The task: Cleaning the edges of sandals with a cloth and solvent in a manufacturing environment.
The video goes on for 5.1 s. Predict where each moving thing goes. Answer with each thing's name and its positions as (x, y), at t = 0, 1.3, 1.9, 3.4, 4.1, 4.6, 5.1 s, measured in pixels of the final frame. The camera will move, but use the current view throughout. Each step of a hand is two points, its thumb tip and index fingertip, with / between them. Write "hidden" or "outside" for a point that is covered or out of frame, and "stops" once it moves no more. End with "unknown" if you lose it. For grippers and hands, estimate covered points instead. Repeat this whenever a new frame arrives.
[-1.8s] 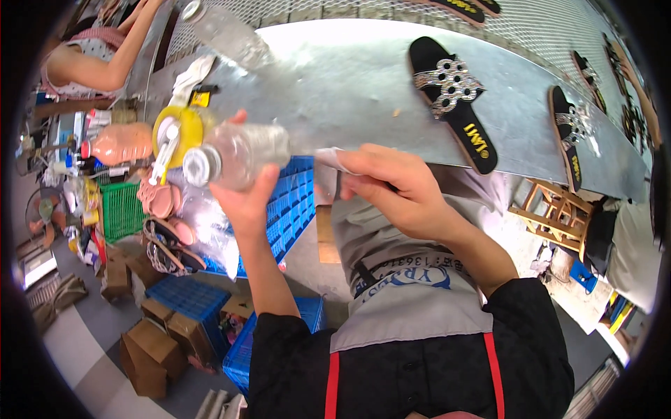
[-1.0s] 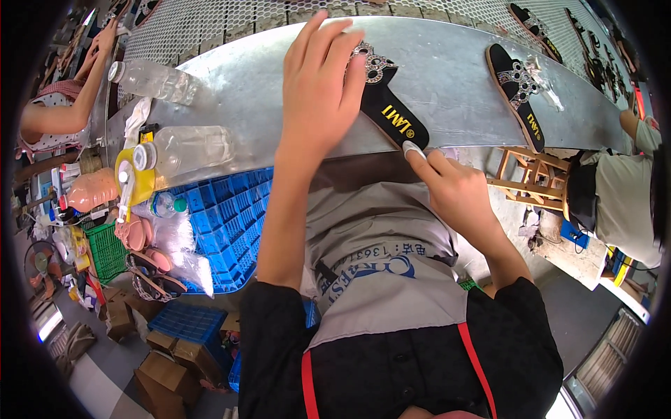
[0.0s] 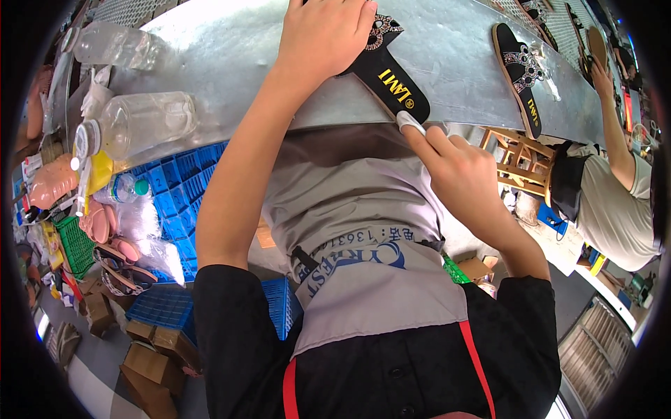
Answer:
small grey-white cleaning cloth: (408, 122) (398, 113) (421, 136) (449, 103) (490, 87) (470, 25) (423, 106)
black sandal with rhinestone strap: (375, 65) (379, 67) (375, 68) (370, 64) stops
left hand: (372, 5)/outside (371, 5)/(362, 0) (364, 6)/outside (366, 13)/(369, 6) (337, 175)/(352, 168) (359, 219)/(370, 213) (384, 124)/(386, 99)
right hand: (433, 156)/(408, 126) (426, 156)/(399, 116) (437, 179)/(421, 137) (469, 131)/(446, 100) (482, 116)/(481, 86) (476, 47)/(477, 16) (419, 134)/(415, 105)

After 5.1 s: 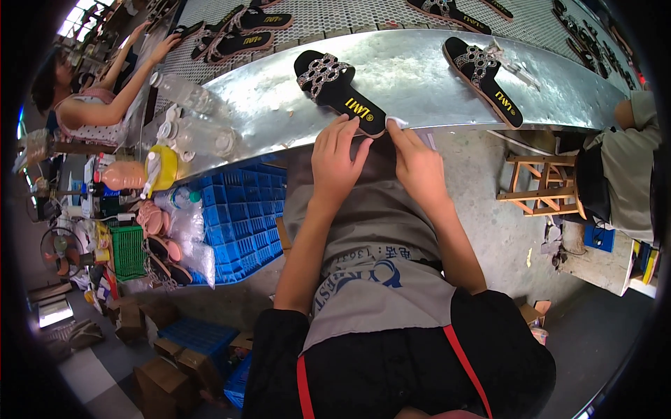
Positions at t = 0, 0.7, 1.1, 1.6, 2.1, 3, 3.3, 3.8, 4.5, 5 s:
small grey-white cleaning cloth: (396, 123) (394, 136) (392, 120) (396, 121) (390, 191) (395, 162) (390, 157) (391, 127) stops
left hand: (367, 142)/(359, 120) (361, 155)/(367, 132) (366, 150)/(369, 133) (366, 149)/(371, 131) (378, 195)/(381, 168) (390, 171)/(386, 170) (384, 165)/(382, 158) (379, 145)/(382, 88) (380, 145)/(386, 96) (380, 146)/(386, 98)
right hand: (400, 147)/(389, 123) (400, 161)/(389, 127) (400, 166)/(390, 123) (406, 162)/(394, 120) (397, 199)/(381, 180) (396, 173)/(393, 161) (395, 168)/(396, 154) (397, 147)/(393, 128) stops

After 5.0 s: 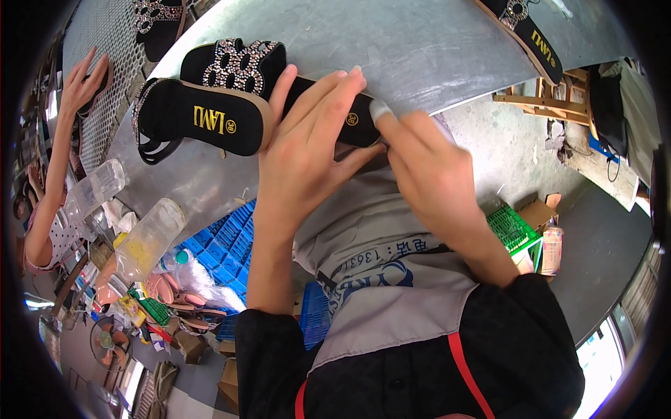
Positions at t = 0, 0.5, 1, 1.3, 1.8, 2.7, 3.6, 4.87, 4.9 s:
small grey-white cleaning cloth: (380, 110) (401, 165) (430, 162) (446, 149) (476, 122) (475, 136) (443, 146) hidden hidden
black sandal with rhinestone strap: (283, 94) (283, 89) (304, 108) (323, 162) (370, 34) (349, 37) outside hidden hidden
black sandal with rhinestone strap: (201, 116) (201, 116) (201, 116) (201, 116) (201, 116) (201, 116) (227, 106) (373, 192) (373, 191)
left hand: (369, 140)/(361, 74) (368, 140)/(361, 77) (396, 178)/(368, 37) (430, 281)/outside (435, 102)/(470, 33) (408, 105)/(445, 64) (186, 120)/(159, 87) (383, 183)/(357, 190) (384, 181)/(358, 188)
right hand: (396, 146)/(378, 117) (413, 181)/(403, 161) (441, 173)/(431, 158) (448, 162)/(436, 149) (475, 141)/(473, 120) (480, 154)/(473, 137) (452, 153)/(442, 141) (395, 195)/(373, 193) (396, 194)/(374, 193)

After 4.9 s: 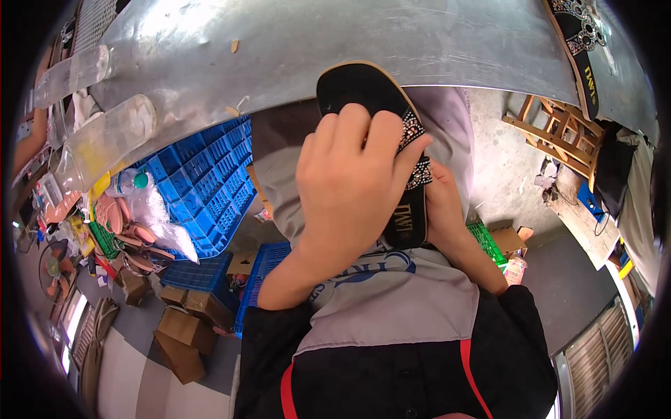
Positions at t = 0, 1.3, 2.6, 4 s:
clear plastic solvent bottle with white cap: (105, 141) (105, 141) (105, 141) (244, 210)
small grey-white cleaning cloth: hidden hidden (405, 159) (228, 171)
black sandal with rhinestone strap: (384, 152) (389, 136) (370, 13) outside
left hand: (411, 139)/(385, 135) (431, 159)/(440, 116) (438, 40)/(444, 38) (273, 231)/(227, 188)
right hand: (408, 162)/(384, 154) (386, 163)/(379, 137) (403, 133)/(390, 124) (238, 180)/(217, 176)

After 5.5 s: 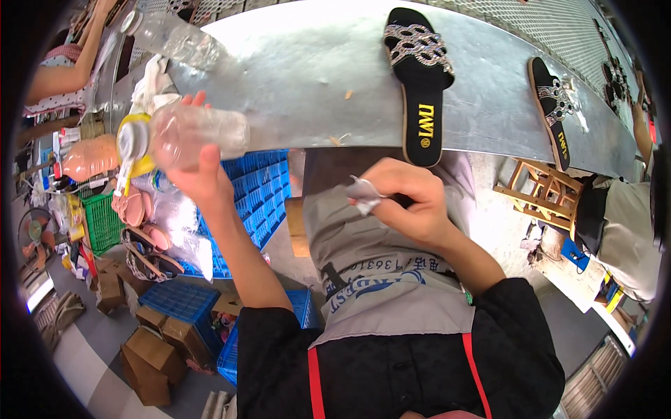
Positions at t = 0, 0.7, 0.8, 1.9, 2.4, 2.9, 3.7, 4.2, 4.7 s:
clear plastic solvent bottle with white cap: (191, 136) (211, 118) stops
small grey-white cleaning cloth: (364, 195) (478, 186) (478, 175) (489, 119) (487, 127) (478, 115) (483, 120) (491, 128) (493, 131)
black sandal with rhinestone strap: (420, 86) (420, 86) (420, 86) (425, 122) (425, 125) (423, 130) (425, 131) (424, 128) (421, 127)
left hand: (216, 144)/(169, 108) (388, 139)/(388, 110) (432, 81)/(408, 40) (466, 142)/(475, 97) (466, 131)/(471, 95) (467, 116)/(468, 94) (462, 112)/(467, 91) (463, 111)/(468, 91) (463, 114)/(472, 94)
right hand: (372, 207)/(353, 198) (484, 176)/(479, 168) (483, 165)/(478, 156) (498, 149)/(496, 123) (497, 155)/(498, 146) (496, 149)/(495, 138) (498, 145)/(493, 129) (503, 152)/(496, 135) (505, 154)/(495, 132)

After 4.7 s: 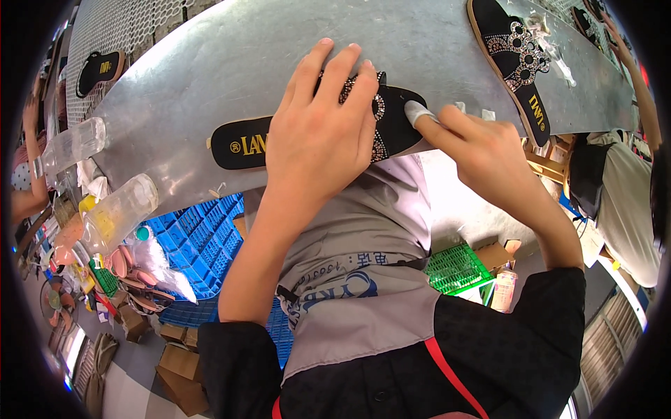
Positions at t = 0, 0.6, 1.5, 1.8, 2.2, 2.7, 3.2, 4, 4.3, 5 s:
clear plastic solvent bottle with white cap: (117, 215) (117, 215) (117, 215) (124, 222) (233, 278) (122, 191) stops
small grey-white cleaning cloth: (417, 112) (401, 79) (350, 194) (271, 226) (265, 256) (282, 229) (276, 252) (299, 230) (288, 220) (315, 226)
left hand: (363, 104)/(370, 72) (371, 98)/(374, 72) (164, 256)/(124, 274) (143, 225)/(99, 225) (233, 302)/(218, 228) (151, 200)/(89, 177) (238, 252)/(233, 226) (251, 187)/(261, 194) (263, 190)/(269, 201) (291, 169)/(300, 156)
right hand: (442, 140)/(419, 115) (447, 122)/(414, 94) (363, 205)/(337, 192) (270, 234)/(264, 225) (264, 246)/(261, 243) (281, 235)/(269, 221) (283, 235)/(261, 224) (303, 218)/(290, 202) (307, 214)/(295, 204) (311, 207)/(295, 180)

